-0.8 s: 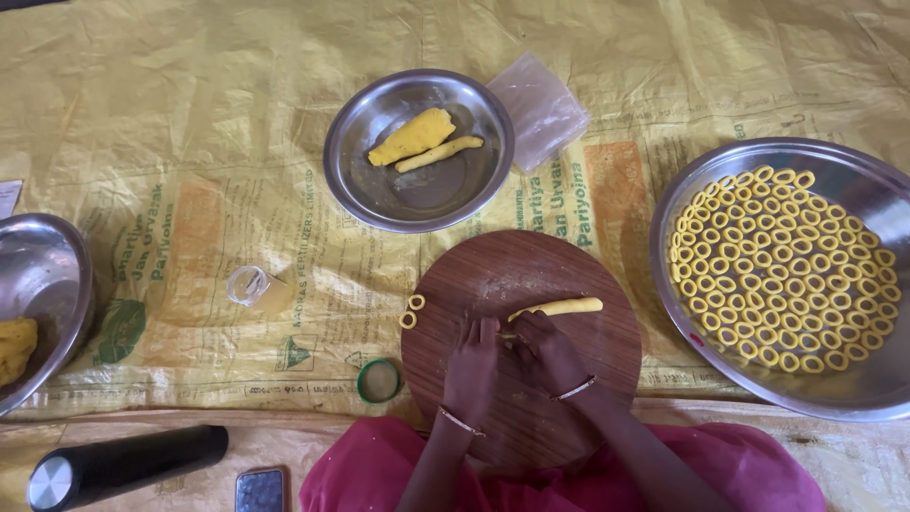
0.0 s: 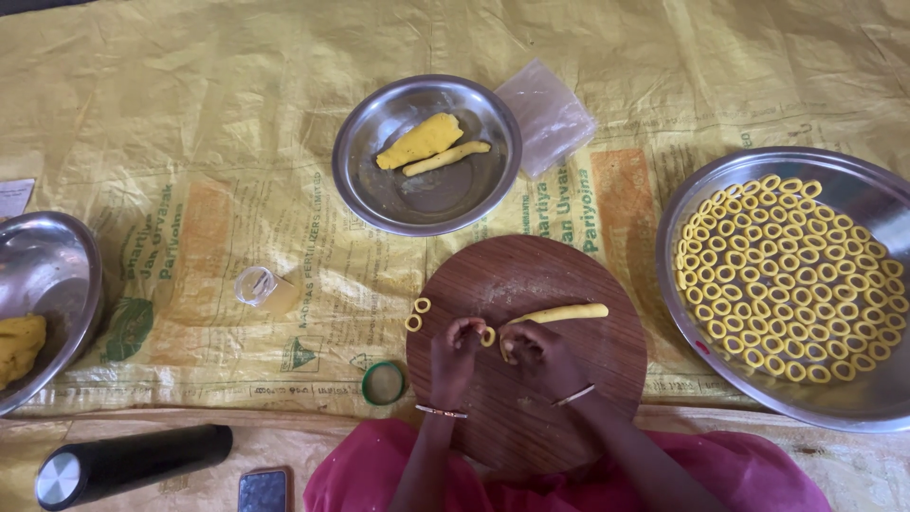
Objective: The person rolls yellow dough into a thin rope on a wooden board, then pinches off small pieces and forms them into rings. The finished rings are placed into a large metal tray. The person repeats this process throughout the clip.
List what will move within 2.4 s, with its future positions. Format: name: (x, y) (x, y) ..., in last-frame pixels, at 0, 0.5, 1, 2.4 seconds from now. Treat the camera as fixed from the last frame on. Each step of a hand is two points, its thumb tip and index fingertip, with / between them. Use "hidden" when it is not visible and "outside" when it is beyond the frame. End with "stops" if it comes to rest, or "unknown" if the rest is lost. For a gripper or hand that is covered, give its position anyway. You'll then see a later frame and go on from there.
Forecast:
small yellow dough ring: (488, 337) (509, 340) (513, 345) (409, 343)
left hand: (481, 328)/(483, 321) (501, 333)/(505, 327) (505, 339)/(503, 330) (400, 339)/(402, 336)
right hand: (509, 350)/(504, 332) (520, 340)/(515, 324) (522, 334)/(518, 323) (524, 328)/(517, 321)

